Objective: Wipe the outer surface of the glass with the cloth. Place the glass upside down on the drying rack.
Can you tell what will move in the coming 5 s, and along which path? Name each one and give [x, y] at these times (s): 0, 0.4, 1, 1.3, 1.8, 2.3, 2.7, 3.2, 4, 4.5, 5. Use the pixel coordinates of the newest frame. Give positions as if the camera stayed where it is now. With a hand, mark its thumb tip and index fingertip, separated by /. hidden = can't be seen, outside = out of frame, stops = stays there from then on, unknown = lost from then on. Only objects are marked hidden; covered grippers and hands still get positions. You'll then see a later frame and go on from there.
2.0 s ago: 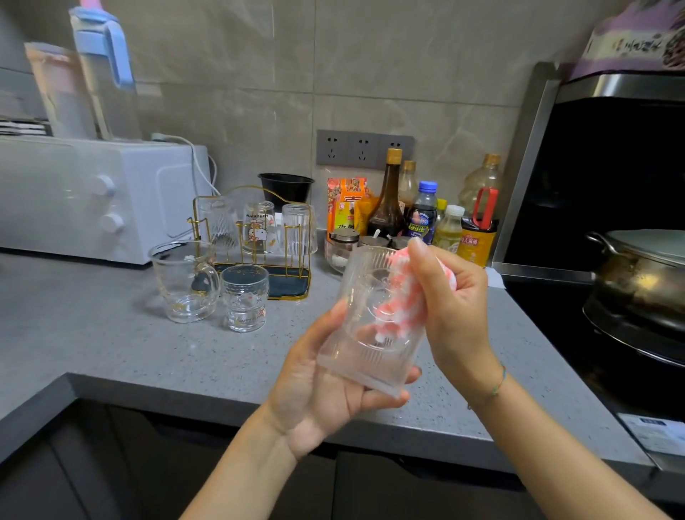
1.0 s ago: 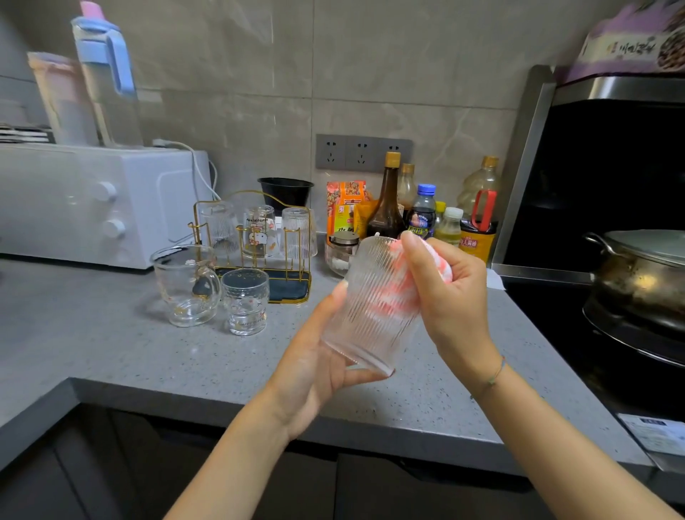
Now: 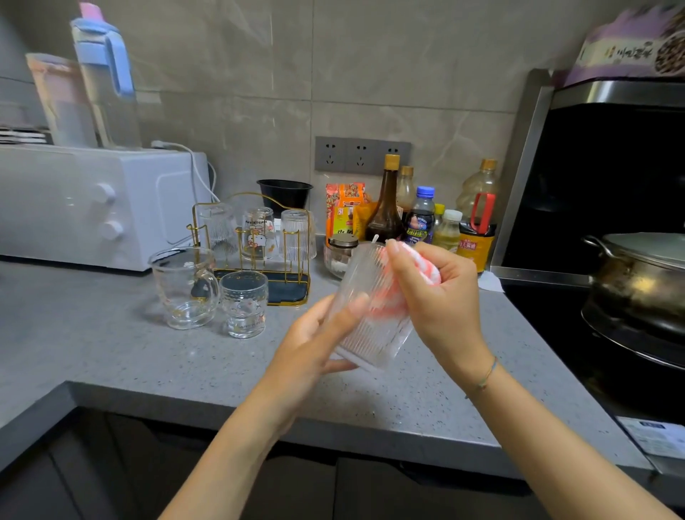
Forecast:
tall ribbed clear glass: [374, 307] [366, 307] [362, 307] [361, 311] [365, 306] [359, 308] [370, 308] [360, 311] [322, 326] [308, 306] [301, 210]
pink and white striped cloth: [398, 282] [391, 279] [393, 280] [389, 279] [402, 272] [395, 282] [397, 277] [392, 290] [373, 357] stops
left hand: [372, 298]/[379, 287] [364, 300]/[373, 282] [384, 314]/[379, 286] [341, 278]/[385, 293] [375, 308]/[373, 275] [323, 283]/[388, 300] [379, 298]/[369, 279] [338, 279]/[402, 304] [306, 301]/[350, 322] [264, 248]/[326, 295] [265, 256]/[263, 251]
right hand: [390, 246]/[385, 278] [385, 236]/[381, 274] [377, 247]/[378, 282] [382, 237]/[388, 282] [377, 241]/[384, 276] [389, 235]/[373, 268] [380, 239]/[373, 264] [396, 239]/[373, 268] [358, 319]/[366, 273] [309, 334]/[292, 267] [295, 217]/[313, 183]

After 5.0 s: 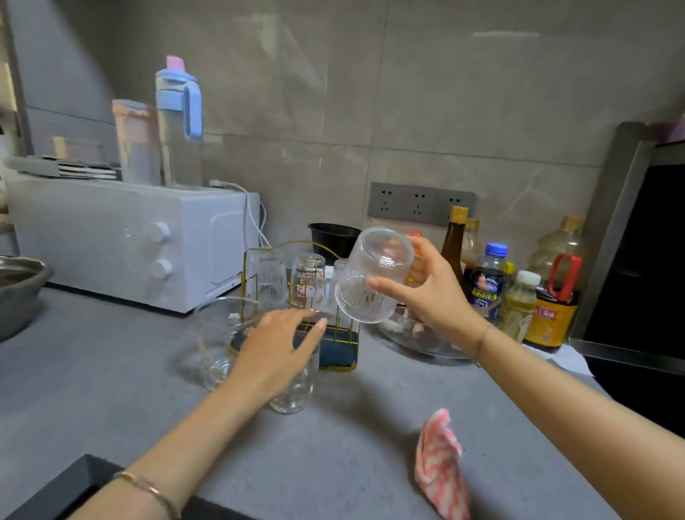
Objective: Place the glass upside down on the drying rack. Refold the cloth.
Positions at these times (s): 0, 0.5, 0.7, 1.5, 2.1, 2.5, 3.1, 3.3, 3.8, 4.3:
tall ribbed clear glass: [375, 274] [348, 287] [347, 296] [344, 311] [341, 311] [347, 314] stops
pink and white striped cloth: [442, 467] [442, 467] [442, 467] [442, 467] [442, 467] [442, 467] [442, 467] [436, 455] [428, 404] [473, 420]
left hand: [324, 321]/[317, 310] [318, 329]/[315, 342] [317, 329]/[315, 339] [319, 330]/[317, 331] [320, 330]/[318, 330] [324, 330]/[318, 326] [412, 398]/[403, 382] [439, 424]/[431, 417] [451, 347]/[443, 357] [422, 329]/[473, 368]
right hand: [368, 283]/[386, 240] [347, 285]/[360, 259] [348, 294]/[354, 268] [337, 311]/[357, 282] [342, 310]/[351, 287] [366, 296]/[367, 288] [434, 416]/[427, 407] [446, 422]/[448, 429] [489, 389]/[468, 386] [478, 345]/[472, 340]

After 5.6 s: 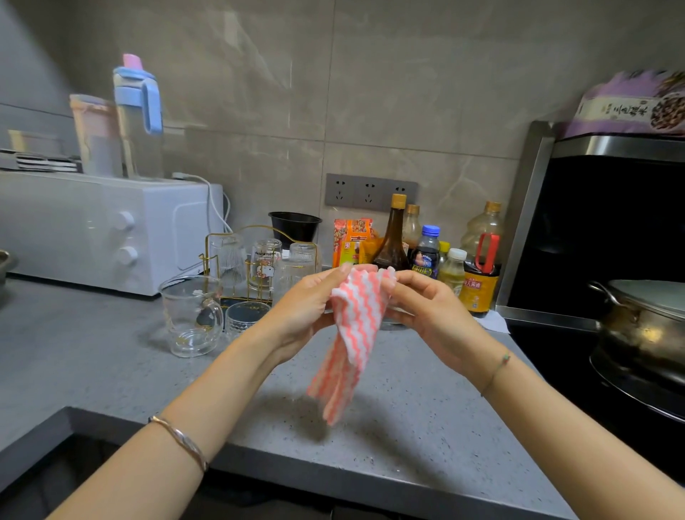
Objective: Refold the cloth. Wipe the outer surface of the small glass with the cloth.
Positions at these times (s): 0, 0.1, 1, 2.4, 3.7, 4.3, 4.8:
pink and white striped cloth: [353, 335] [359, 336] [351, 331] [384, 345] [382, 413] [370, 374] [345, 364]
left hand: [351, 262]/[378, 270] [350, 254]/[373, 264] [367, 270]/[364, 269] [369, 303]/[369, 297] [373, 432]/[372, 411] [325, 340]/[312, 318] [280, 322]/[238, 282]
right hand: [383, 281]/[373, 282] [387, 278]/[380, 275] [382, 296]/[384, 291] [405, 276]/[407, 259] [385, 441]/[382, 426] [368, 371]/[371, 389] [347, 344]/[338, 358]

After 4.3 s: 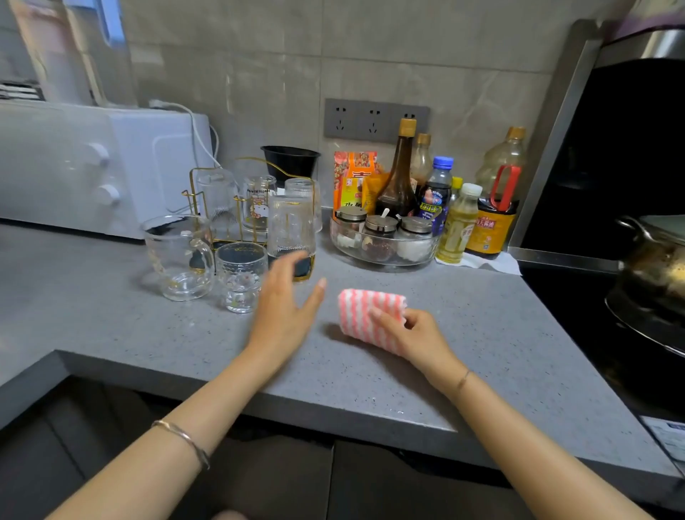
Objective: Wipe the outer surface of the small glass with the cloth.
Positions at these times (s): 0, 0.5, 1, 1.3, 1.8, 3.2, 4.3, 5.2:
pink and white striped cloth: [372, 317] [346, 306] [384, 275] [437, 253] [438, 241] [398, 235] [404, 235] [404, 237]
small clear glass: [242, 277] [242, 277] [305, 265] [381, 227] [392, 249] [387, 256] stops
left hand: [324, 282]/[310, 258] [276, 264]/[227, 221] [335, 270]/[279, 214] [391, 216]/[380, 221] [381, 233]/[402, 245] [376, 229]/[404, 244] [374, 234]/[406, 250] [381, 234]/[407, 247]
right hand: [370, 313]/[374, 332] [348, 286]/[339, 301] [391, 257]/[379, 263] [439, 238]/[427, 242] [451, 231]/[432, 223] [397, 247]/[405, 211] stops

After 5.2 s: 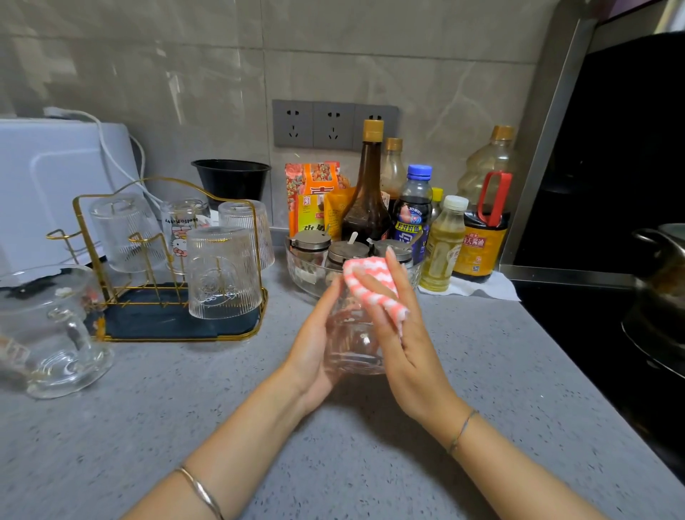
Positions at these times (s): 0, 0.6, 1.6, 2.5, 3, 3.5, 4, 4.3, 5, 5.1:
pink and white striped cloth: [375, 287] [333, 317] [356, 303] [356, 302] [383, 291] [363, 297] [368, 299] [344, 311] [375, 294] [350, 304]
small clear glass: [356, 327] [326, 295] [350, 294] [349, 283] [355, 299] [350, 291] [344, 296] [335, 285] [342, 292] [334, 287]
left hand: [344, 276]/[382, 291] [295, 267]/[351, 279] [334, 271]/[373, 280] [328, 264]/[379, 273] [364, 269]/[381, 278] [333, 266]/[372, 275] [332, 267]/[377, 278] [316, 251]/[350, 272] [341, 263]/[372, 271] [315, 263]/[368, 279]
right hand: [370, 297]/[370, 249] [329, 344]/[300, 312] [344, 327]/[341, 272] [337, 328]/[342, 266] [368, 304]/[365, 256] [350, 315]/[356, 259] [354, 314]/[357, 268] [336, 333]/[335, 276] [359, 309]/[356, 263] [344, 323]/[340, 268]

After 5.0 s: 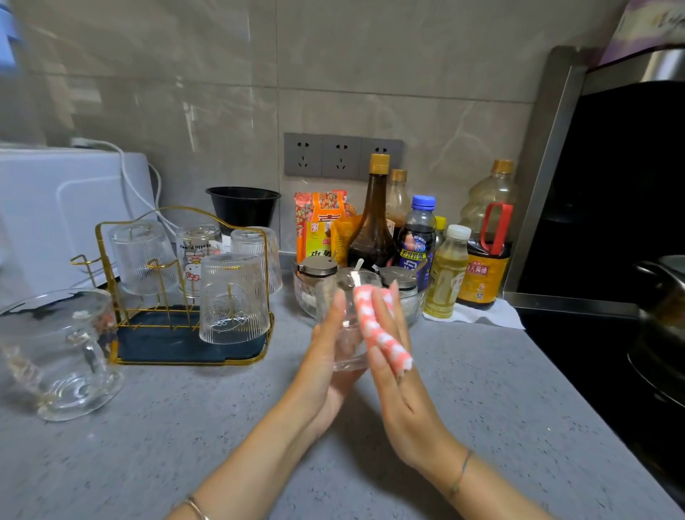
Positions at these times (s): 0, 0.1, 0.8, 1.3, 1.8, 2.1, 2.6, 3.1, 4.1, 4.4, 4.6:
pink and white striped cloth: [382, 324] [359, 333] [405, 309] [354, 337] [409, 312] [351, 340] [407, 309] [433, 309] [383, 339] [376, 351] [369, 357]
small clear glass: [350, 321] [343, 315] [370, 337] [344, 314] [375, 332] [339, 304] [378, 335] [382, 353] [367, 342] [371, 349] [365, 350]
left hand: [350, 293]/[379, 300] [324, 292]/[376, 308] [388, 317]/[399, 315] [325, 289]/[373, 308] [381, 314]/[408, 323] [324, 290]/[370, 309] [371, 307]/[407, 324] [396, 347]/[390, 336] [384, 335]/[360, 301] [334, 294]/[367, 309] [339, 303]/[376, 351]
right hand: [367, 339]/[364, 292] [353, 352]/[349, 298] [391, 318]/[387, 277] [350, 354]/[348, 300] [392, 321]/[404, 273] [341, 362]/[340, 305] [401, 318]/[408, 267] [444, 281]/[421, 302] [370, 356]/[352, 343] [362, 370]/[347, 354] [353, 382]/[351, 368]

